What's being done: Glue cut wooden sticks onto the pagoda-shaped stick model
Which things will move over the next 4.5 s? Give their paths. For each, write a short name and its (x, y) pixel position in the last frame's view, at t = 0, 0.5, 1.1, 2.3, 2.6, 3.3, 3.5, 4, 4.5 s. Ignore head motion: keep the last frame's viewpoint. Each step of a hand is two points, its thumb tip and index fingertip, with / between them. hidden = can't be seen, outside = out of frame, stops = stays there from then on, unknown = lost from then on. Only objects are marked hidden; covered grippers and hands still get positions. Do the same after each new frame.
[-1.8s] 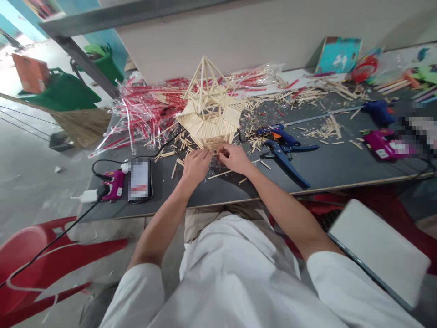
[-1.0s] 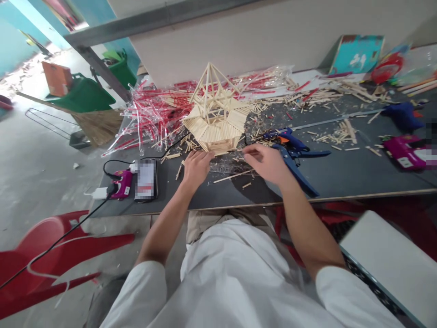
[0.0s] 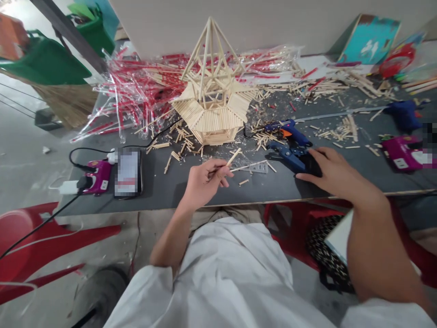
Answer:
blue-handled cutters: (296, 160) (287, 164) (248, 168) (247, 171) (246, 171) (243, 171) (242, 171) (241, 171) (237, 170)
left hand: (229, 168)/(230, 168) (229, 162)/(232, 163) (226, 164)/(229, 161) (224, 167)/(229, 162) (223, 167)/(228, 163) (222, 166)/(226, 164) (221, 166)/(225, 163) (221, 166)/(226, 163) (217, 166)/(223, 162)
right hand: (297, 173)/(305, 150) (285, 177)/(287, 174) (248, 185)/(247, 176) (246, 189)/(245, 172) (246, 189)/(244, 172) (244, 189)/(243, 173) (243, 189)/(242, 174) (243, 187)/(242, 173) (241, 181)/(243, 179)

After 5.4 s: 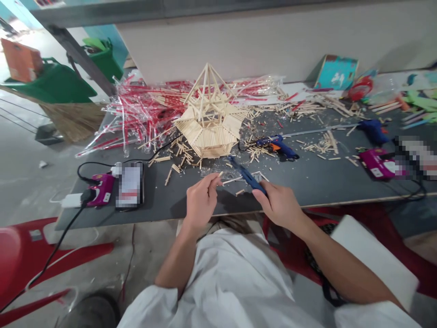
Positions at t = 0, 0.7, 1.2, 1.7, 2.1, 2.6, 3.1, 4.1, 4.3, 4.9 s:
blue-handled cutters: (249, 178) (289, 176) (292, 139) stops
short wooden stick: (219, 175) (198, 138) (211, 108) (210, 111) (210, 110) (209, 108) (209, 102) (209, 103) (209, 103) (207, 98)
left hand: (215, 180)/(220, 178) (194, 141)/(196, 143) (211, 112)/(204, 119) (207, 114)/(200, 117) (205, 116)/(201, 110) (204, 113)/(205, 113) (205, 107)/(204, 106) (207, 107)/(202, 108) (205, 106)/(202, 107) (203, 103)/(201, 101)
right hand: (252, 190)/(257, 195) (290, 186)/(302, 172) (288, 154)/(287, 145) (215, 108)/(214, 111) (220, 105)/(218, 112) (216, 102)/(217, 111) (219, 97)/(216, 104) (220, 101)/(215, 105) (221, 99)/(216, 104) (217, 94)/(213, 97)

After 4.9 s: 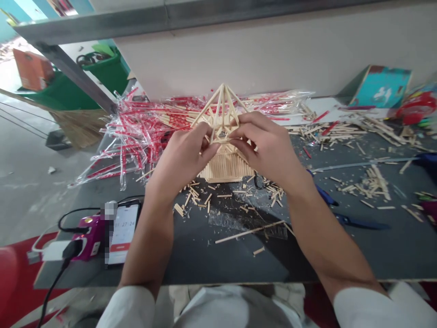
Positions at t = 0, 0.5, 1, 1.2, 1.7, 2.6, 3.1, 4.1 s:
blue-handled cutters: (347, 220) (347, 220) (347, 220) (336, 230) (340, 244) (258, 243) (259, 245) (262, 246)
short wooden stick: (221, 141) (236, 158) (242, 186) (242, 195) (242, 205) stops
left hand: (216, 146)/(212, 142) (227, 167)/(228, 165) (224, 197)/(227, 197) (235, 205)/(236, 201) (240, 209)/(240, 211) (235, 213)/(238, 215) (235, 214)/(236, 215) (232, 213)/(234, 216)
right hand: (236, 139)/(230, 140) (239, 158)/(238, 161) (316, 219)/(314, 189) (328, 244)/(345, 206) (346, 261)/(344, 247) (262, 256)/(249, 235) (262, 259)/(250, 236) (250, 255)/(253, 249)

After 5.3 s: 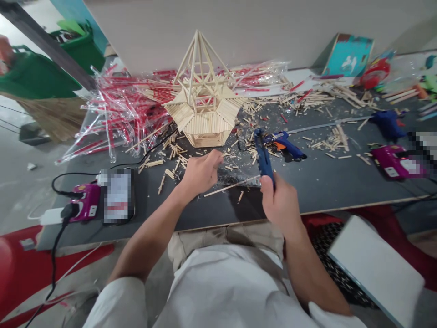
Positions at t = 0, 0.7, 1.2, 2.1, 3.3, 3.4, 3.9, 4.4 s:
blue-handled cutters: (264, 161) (281, 175) stops
short wooden stick: (224, 155) (232, 157) (235, 171) (235, 169) (237, 167) (237, 167) (237, 165) (238, 163)
left hand: (214, 161)/(220, 162) (222, 162)/(230, 159) (217, 173)/(233, 175) (219, 172)/(229, 174) (229, 172)/(232, 169) (230, 172)/(232, 169) (231, 170)/(233, 166) (229, 171)/(235, 163)
right hand: (263, 177)/(260, 184) (278, 184)/(294, 167) (239, 174)/(240, 170) (242, 170)/(239, 169) (239, 167)/(244, 158) stops

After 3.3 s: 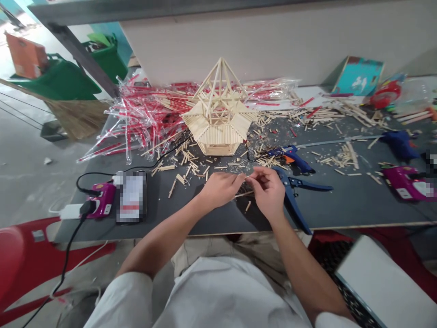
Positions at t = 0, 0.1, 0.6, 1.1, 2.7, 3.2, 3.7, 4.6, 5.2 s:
blue glue gun with orange trigger: (292, 156) (292, 156) (292, 156) (292, 156) (291, 153) (286, 130) (277, 90) (262, 101) (261, 100)
left hand: (238, 182)/(242, 179) (239, 181)/(241, 179) (241, 180)/(243, 176) (238, 181)/(245, 174) (187, 114)/(187, 115) (195, 126)/(192, 129) (191, 111)/(194, 114) (205, 109)/(209, 111) (203, 110)/(210, 110)
right hand: (248, 178)/(254, 169) (249, 178)/(255, 169) (248, 177)/(253, 170) (250, 176)/(252, 170) (290, 160)/(296, 151) unknown

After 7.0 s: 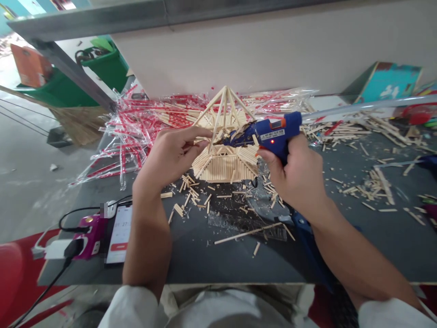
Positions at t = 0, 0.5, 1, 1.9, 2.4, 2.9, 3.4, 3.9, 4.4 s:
blue glue gun with orange trigger: (272, 134) (307, 125) (291, 131) (272, 137) (272, 137) (329, 118) (343, 141) hidden hidden
right hand: (260, 152)/(272, 140) (284, 143)/(298, 133) (274, 148)/(288, 136) (262, 153)/(273, 135) (262, 154)/(273, 137) (303, 141)/(317, 121) (333, 151)/(345, 163) unknown

